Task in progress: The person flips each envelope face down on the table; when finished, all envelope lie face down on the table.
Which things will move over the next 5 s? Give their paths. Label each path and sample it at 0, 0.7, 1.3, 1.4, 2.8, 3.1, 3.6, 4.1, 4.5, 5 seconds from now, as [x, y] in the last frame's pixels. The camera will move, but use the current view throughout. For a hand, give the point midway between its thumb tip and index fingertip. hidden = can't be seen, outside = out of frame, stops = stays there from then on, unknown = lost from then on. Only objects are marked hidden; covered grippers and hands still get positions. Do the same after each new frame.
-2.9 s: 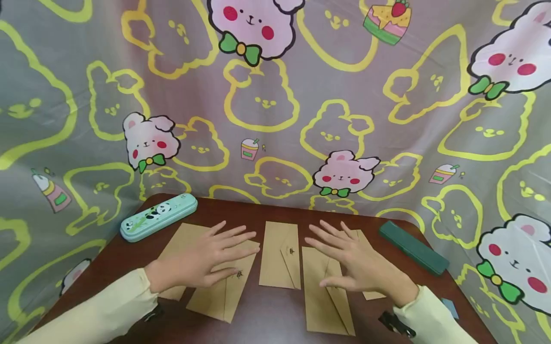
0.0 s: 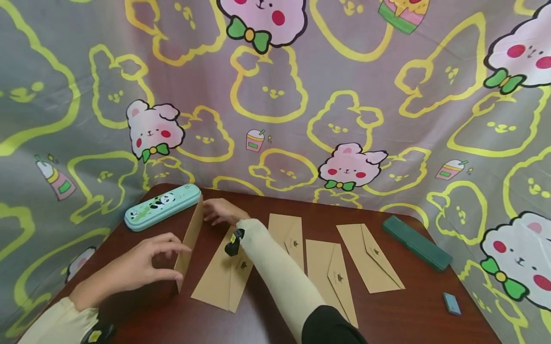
brown paper envelope: [189, 243] [185, 242] [193, 229] [195, 229] [187, 248] stops
brown paper envelope: [226, 269] [226, 269] [226, 269] [226, 269] [226, 269] [233, 267] [235, 266] [233, 263] stops
left hand: [186, 267] [180, 265] [169, 248] [171, 251] [181, 265] [214, 285] [219, 287] [218, 288] [227, 292] [230, 280]
right hand: [200, 205] [200, 215] [224, 193] [225, 191] [231, 217] [258, 234] [265, 233] [255, 224] [241, 212] [237, 213]

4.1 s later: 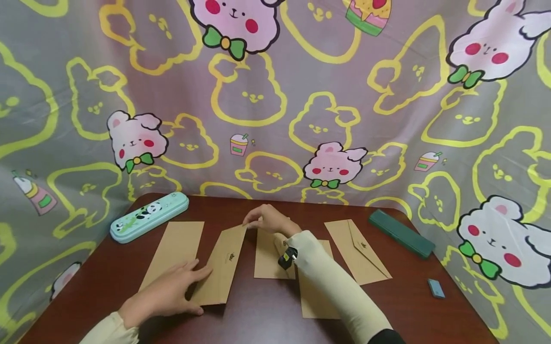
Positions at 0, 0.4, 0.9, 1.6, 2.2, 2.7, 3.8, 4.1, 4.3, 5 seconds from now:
brown paper envelope: [220, 265] [221, 261] [221, 262] [223, 261] [220, 260] [221, 252] [219, 269] stops
left hand: [208, 292] [216, 295] [217, 282] [222, 285] [216, 285] [204, 282] [197, 301] [201, 297] [224, 280] [265, 273]
right hand: [243, 226] [228, 215] [224, 216] [231, 228] [231, 236] [238, 217] [236, 236] [248, 226] [277, 217] [285, 222]

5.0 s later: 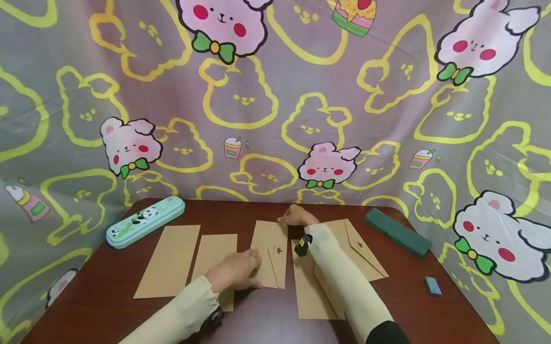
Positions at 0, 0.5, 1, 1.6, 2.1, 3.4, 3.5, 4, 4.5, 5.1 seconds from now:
brown paper envelope: [269, 252] [269, 252] [267, 242] [266, 242] [263, 238] [268, 236] [267, 237] [262, 245] stops
left hand: [261, 274] [262, 274] [263, 269] [267, 262] [270, 266] [250, 265] [250, 266] [246, 272] [246, 276] [308, 308]
right hand: [280, 223] [285, 221] [271, 207] [264, 206] [265, 210] [282, 202] [281, 203] [274, 221] [277, 224] [319, 244]

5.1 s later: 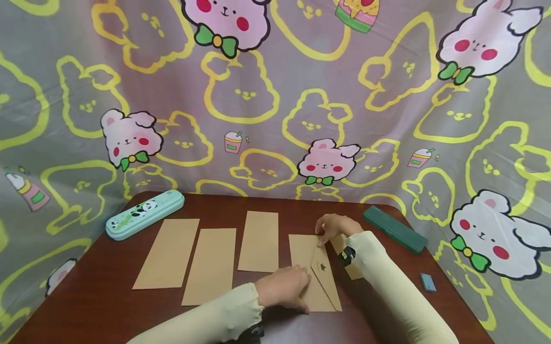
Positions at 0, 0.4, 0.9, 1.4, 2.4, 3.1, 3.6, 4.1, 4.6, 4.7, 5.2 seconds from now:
brown paper envelope: [313, 270] [313, 270] [314, 268] [307, 258] [306, 257] [305, 256] [308, 247] [304, 254] [302, 264] stops
left hand: [305, 303] [303, 303] [303, 300] [302, 290] [316, 286] [310, 282] [293, 273] [290, 280] [281, 299] [286, 299] [352, 272]
right hand: [317, 240] [321, 232] [320, 226] [310, 217] [306, 232] [308, 233] [319, 210] [312, 222] [310, 233] [318, 228] [345, 220]

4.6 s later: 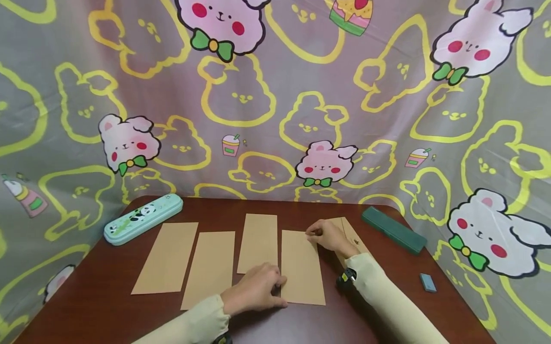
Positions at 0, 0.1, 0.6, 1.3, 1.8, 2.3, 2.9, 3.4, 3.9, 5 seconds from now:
brown paper envelope: [350, 245] [350, 245] [350, 249] [349, 254] [350, 253] [347, 245] [340, 241] [341, 235] [341, 235] [350, 234]
left hand: [280, 301] [285, 301] [351, 273] [333, 283] [332, 282] [337, 276] [337, 277] [354, 262] [352, 262] [337, 262]
right hand: [309, 235] [317, 230] [344, 221] [348, 230] [356, 223] [347, 211] [334, 203] [334, 204] [335, 213] [358, 203]

